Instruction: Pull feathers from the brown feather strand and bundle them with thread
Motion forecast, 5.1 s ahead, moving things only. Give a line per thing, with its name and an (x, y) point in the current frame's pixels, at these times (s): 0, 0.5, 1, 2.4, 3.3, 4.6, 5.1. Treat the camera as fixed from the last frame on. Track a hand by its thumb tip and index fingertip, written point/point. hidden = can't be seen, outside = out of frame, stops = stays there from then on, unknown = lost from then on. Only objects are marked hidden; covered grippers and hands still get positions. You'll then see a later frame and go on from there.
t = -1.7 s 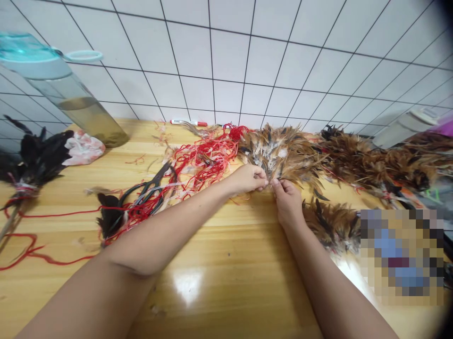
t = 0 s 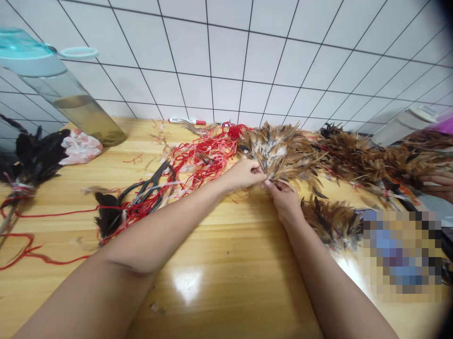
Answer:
left hand: (265, 177)/(262, 179) (269, 182)/(263, 183) (268, 180)/(263, 187) (274, 173)/(262, 177) (275, 169)/(266, 173) (271, 176)/(262, 180) (272, 180)/(259, 183)

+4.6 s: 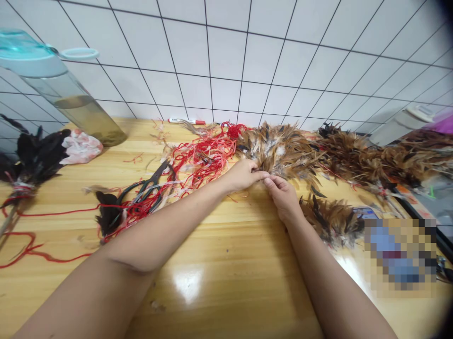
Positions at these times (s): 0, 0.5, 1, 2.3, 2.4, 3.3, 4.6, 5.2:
small bunch of brown feathers: (275, 169) (275, 171) (283, 166) (285, 166) (284, 166) (280, 168) (279, 170) (274, 171)
left hand: (269, 175)/(261, 179) (271, 179)/(258, 182) (248, 153)/(250, 151) (248, 172)/(249, 168) (243, 167)/(244, 162) (261, 174)/(257, 175) (244, 174)/(244, 176) (262, 180)/(258, 178)
right hand: (265, 178)/(262, 181) (262, 184)/(260, 186) (271, 176)/(273, 184) (273, 174)/(270, 182) unknown

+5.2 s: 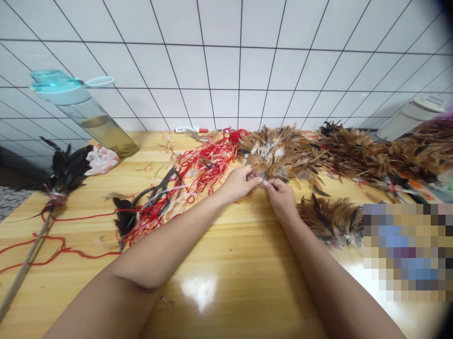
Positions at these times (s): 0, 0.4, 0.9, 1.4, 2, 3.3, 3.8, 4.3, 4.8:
left hand: (262, 181)/(258, 180) (257, 178)/(256, 179) (250, 182)/(254, 184) (252, 181)/(258, 182) (257, 180)/(260, 182) (261, 181)/(264, 183) (263, 182)/(261, 182) stops

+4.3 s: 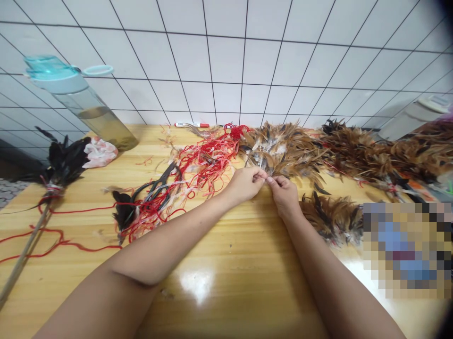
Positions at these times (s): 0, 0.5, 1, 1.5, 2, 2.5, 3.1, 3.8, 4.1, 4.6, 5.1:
left hand: (263, 180)/(267, 181) (266, 180)/(263, 179) (268, 181)/(261, 176) (267, 184)/(264, 182) (260, 172)/(259, 168) (244, 176)/(239, 177) (253, 170)/(252, 170) (263, 178)/(258, 178) (239, 164)/(242, 164) (235, 171)/(239, 168) (247, 172)/(251, 175)
right hand: (267, 177)/(267, 183) (267, 179)/(268, 186) (262, 180)/(265, 188) stops

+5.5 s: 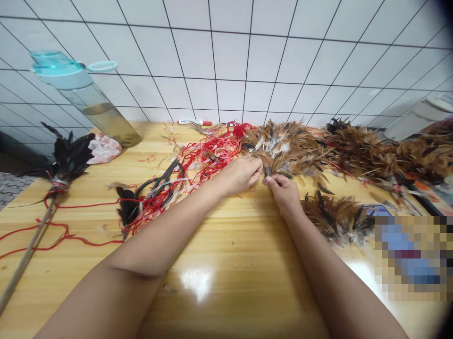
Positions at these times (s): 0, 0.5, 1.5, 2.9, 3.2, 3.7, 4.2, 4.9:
small bunch of brown feathers: (272, 168) (273, 168) (272, 168) (283, 165) (282, 164) (282, 165) (281, 165) (276, 168)
left hand: (258, 173)/(259, 175) (259, 174)/(260, 176) (259, 173)/(259, 176) (270, 180)/(268, 181) (270, 181)/(270, 179) (269, 177)/(271, 178) (271, 176)/(269, 175) (273, 180)/(266, 175)
right hand: (266, 177)/(265, 183) (266, 177)/(266, 182) (266, 178)/(266, 183) (275, 172)/(276, 179) (273, 172)/(275, 179) (272, 172)/(274, 179) (270, 173)/(273, 181) (266, 177)/(269, 184)

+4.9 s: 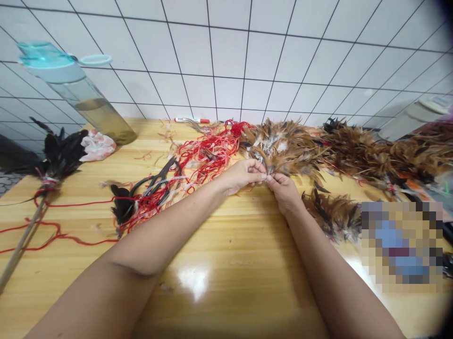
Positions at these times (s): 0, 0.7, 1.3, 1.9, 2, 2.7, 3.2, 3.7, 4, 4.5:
small bunch of brown feathers: (273, 167) (272, 168) (268, 170) (267, 167) (267, 168) (290, 159) (295, 159) (289, 159) (285, 161) (280, 163)
left hand: (270, 178)/(264, 174) (268, 179)/(261, 176) (268, 183)/(264, 180) (267, 179)/(262, 179) (267, 180)/(263, 178) (261, 163)/(260, 160) (257, 144)/(256, 147) (262, 158)/(255, 160) (275, 172)/(265, 172) (273, 172)/(264, 172)
right hand: (264, 175)/(266, 183) (259, 177)/(261, 182) (260, 181)/(262, 185) (260, 181)/(260, 186) (259, 182)/(259, 186) (277, 170)/(276, 176) (283, 167)/(280, 173) (279, 167)/(274, 173) (274, 169)/(271, 176) (269, 172)/(271, 180)

